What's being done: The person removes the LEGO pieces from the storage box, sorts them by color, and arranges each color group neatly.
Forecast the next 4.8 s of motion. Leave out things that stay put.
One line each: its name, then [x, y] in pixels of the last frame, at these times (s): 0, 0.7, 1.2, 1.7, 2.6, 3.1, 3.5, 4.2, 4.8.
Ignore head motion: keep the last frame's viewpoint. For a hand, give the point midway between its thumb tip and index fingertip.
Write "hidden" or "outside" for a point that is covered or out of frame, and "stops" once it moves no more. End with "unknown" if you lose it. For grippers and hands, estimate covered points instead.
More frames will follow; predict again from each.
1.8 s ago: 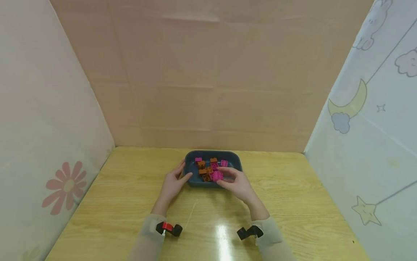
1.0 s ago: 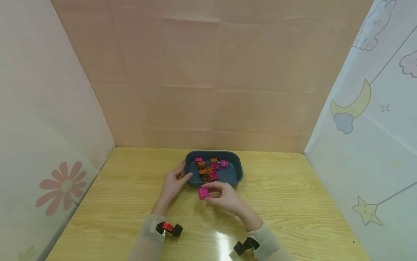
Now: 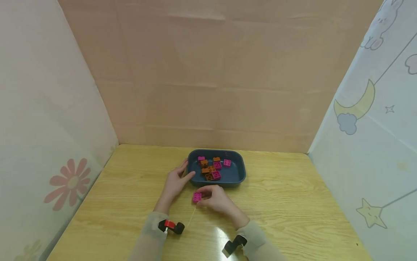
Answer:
right hand: [198, 202] [198, 202] [198, 202] [198, 201] [210, 191] [220, 171] [219, 174] stops

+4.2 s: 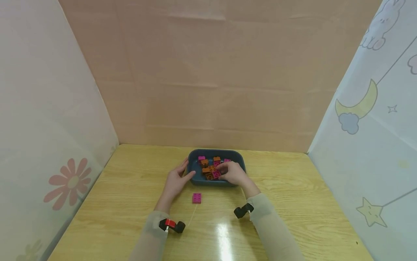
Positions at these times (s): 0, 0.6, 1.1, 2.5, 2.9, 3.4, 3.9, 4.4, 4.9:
pink square LEGO brick: [216, 175] [216, 175] [216, 175] [216, 170] [217, 168] [222, 163] [224, 164] [224, 164] [223, 168]
right hand: [220, 176] [220, 176] [219, 176] [219, 172] [219, 169] [223, 163] [223, 165] [224, 165] [223, 169]

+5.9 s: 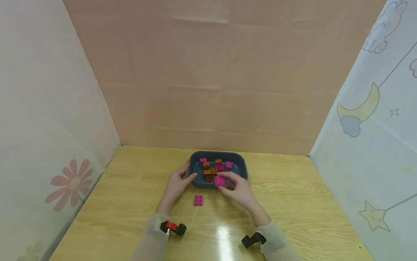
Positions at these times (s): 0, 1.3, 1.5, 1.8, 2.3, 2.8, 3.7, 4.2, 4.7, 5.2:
pink square LEGO brick: [219, 181] [214, 194] [212, 197] [211, 200] stops
right hand: [221, 183] [215, 197] [213, 201] [212, 203] [210, 203] [208, 203] [209, 203] [210, 202] [214, 199] [218, 196]

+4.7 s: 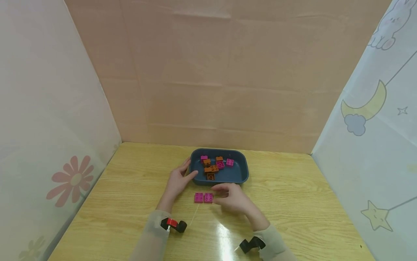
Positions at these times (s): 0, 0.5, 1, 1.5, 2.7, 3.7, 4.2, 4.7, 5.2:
right hand: [215, 198] [219, 194] [224, 182] [226, 171] [225, 166] [223, 169] [224, 167] [224, 165] [225, 160]

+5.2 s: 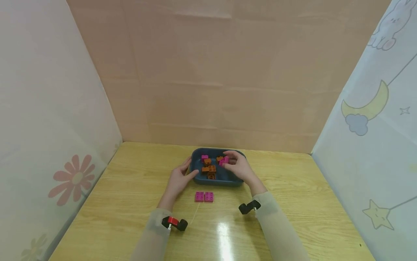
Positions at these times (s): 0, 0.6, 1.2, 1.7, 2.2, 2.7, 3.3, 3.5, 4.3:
pink square LEGO brick: [224, 161] [228, 161] [229, 164] [230, 169] [231, 182] [229, 187] [223, 195] [222, 196] [220, 196]
right hand: [227, 160] [229, 162] [229, 165] [231, 170] [232, 184] [231, 190] [225, 199] [223, 200] [220, 200]

